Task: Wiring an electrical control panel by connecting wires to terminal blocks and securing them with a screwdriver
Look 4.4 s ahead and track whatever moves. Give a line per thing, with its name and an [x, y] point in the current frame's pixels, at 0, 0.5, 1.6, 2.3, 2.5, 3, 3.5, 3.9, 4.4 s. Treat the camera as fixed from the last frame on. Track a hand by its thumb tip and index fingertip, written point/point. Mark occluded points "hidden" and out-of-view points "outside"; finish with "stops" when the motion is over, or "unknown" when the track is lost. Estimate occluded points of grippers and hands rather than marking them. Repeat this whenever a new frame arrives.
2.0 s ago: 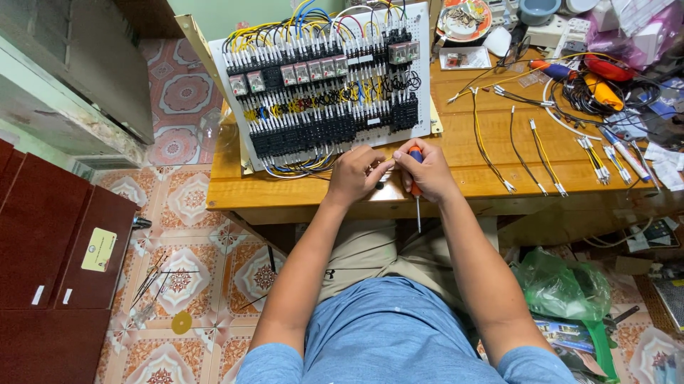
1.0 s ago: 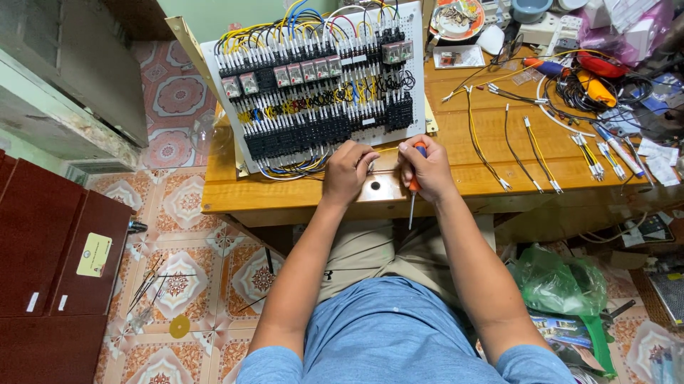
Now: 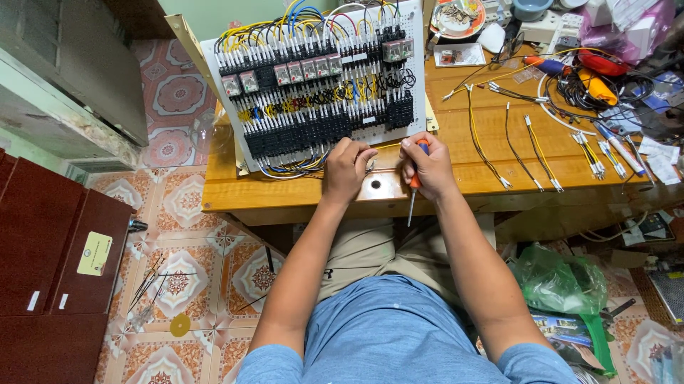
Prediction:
orange and blue screwdriver: [416, 177] [416, 176] [414, 181] [426, 180] [428, 176] [625, 204] [641, 184] stops
short yellow wire: [387, 145] [386, 144] [386, 157] [388, 162] [402, 169] [610, 167] [620, 164] [621, 160] [617, 158]
left hand: [376, 149]/[368, 151] [374, 147]/[367, 151] [380, 156]/[375, 157] [383, 158]/[377, 159] [392, 166]/[389, 163] [397, 165]/[389, 153] [396, 165]/[388, 160] stops
right hand: [403, 140]/[405, 145] [403, 141]/[405, 143] [396, 150]/[398, 149] [399, 162]/[401, 158] [413, 181]/[418, 178] [600, 174]/[604, 173] [618, 178]/[621, 178] [618, 177]/[623, 176] [615, 175]/[618, 172]

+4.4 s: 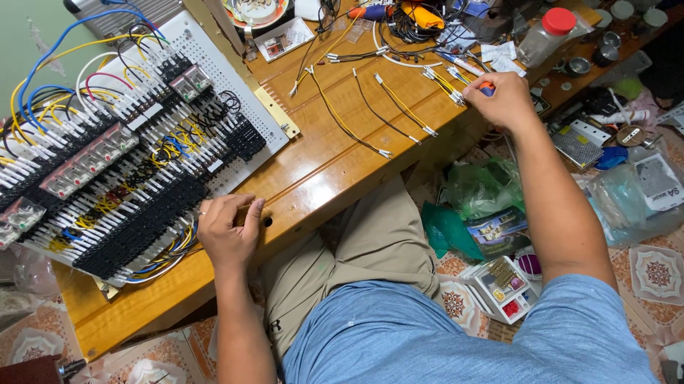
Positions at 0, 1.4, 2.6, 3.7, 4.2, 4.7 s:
orange and blue screwdriver: [487, 91] [270, 221] [179, 264] hidden hidden hidden
left hand: [262, 197]/[253, 198] [104, 280]/[101, 272] [187, 265]/[177, 253] [202, 262]/[192, 261] [207, 254]/[196, 254] [206, 291]/[197, 291]
right hand: [467, 96]/[469, 91] [280, 232]/[268, 218] [181, 269]/[180, 266] [147, 298]/[135, 293] [124, 322]/[107, 324] [120, 324]/[104, 332]

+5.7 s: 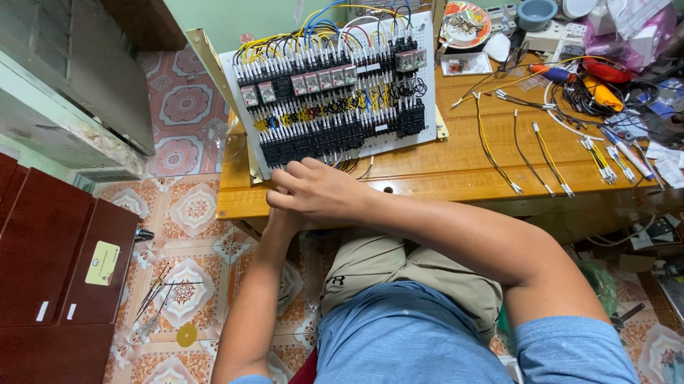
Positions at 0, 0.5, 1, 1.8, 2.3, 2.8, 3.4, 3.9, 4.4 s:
orange and blue screwdriver: hidden hidden hidden hidden hidden hidden hidden [378, 173] [446, 196]
black wire with white ends: [363, 173] [364, 174] [366, 172] [367, 170] [364, 168] [364, 168] [367, 168] [347, 184] [417, 184]
left hand: [303, 230]/[297, 228] [304, 229]/[299, 228] [305, 228]/[301, 228] [306, 226]/[303, 228] [305, 225]/[303, 229] [303, 224]/[301, 229] [315, 185]/[315, 193] [325, 186]/[325, 190] [408, 185]/[405, 182]
right hand: [288, 200]/[278, 195] [297, 202]/[283, 191] [300, 185]/[288, 177] [302, 189]/[289, 185] [299, 186]/[292, 182] [304, 189]/[291, 184] [302, 188]/[292, 187] [370, 168]/[373, 159] [426, 173]/[424, 179]

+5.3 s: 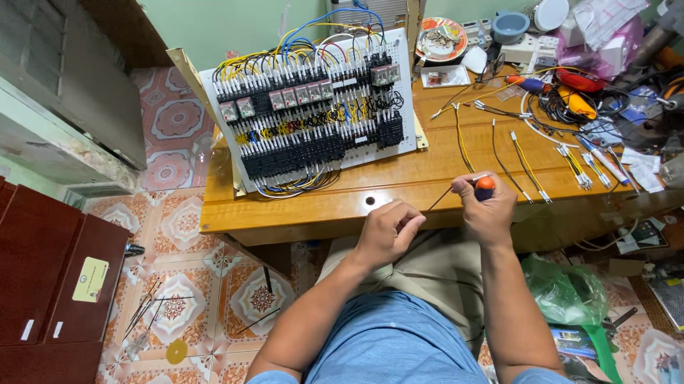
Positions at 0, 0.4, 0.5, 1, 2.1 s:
orange and blue screwdriver: [484, 191] [482, 191] [484, 194] [485, 208] [521, 219]
black wire with white ends: [439, 199] [433, 200] [431, 199] [450, 197] [483, 212]
left hand: [422, 218]/[421, 219] [412, 216]/[411, 221] [404, 214]/[405, 219] [418, 231]/[419, 234] [412, 240]/[411, 237]
right hand: [452, 177]/[456, 181] [448, 178]/[454, 182] [451, 182]/[457, 182] [455, 185]/[463, 189] [476, 208]/[487, 211]

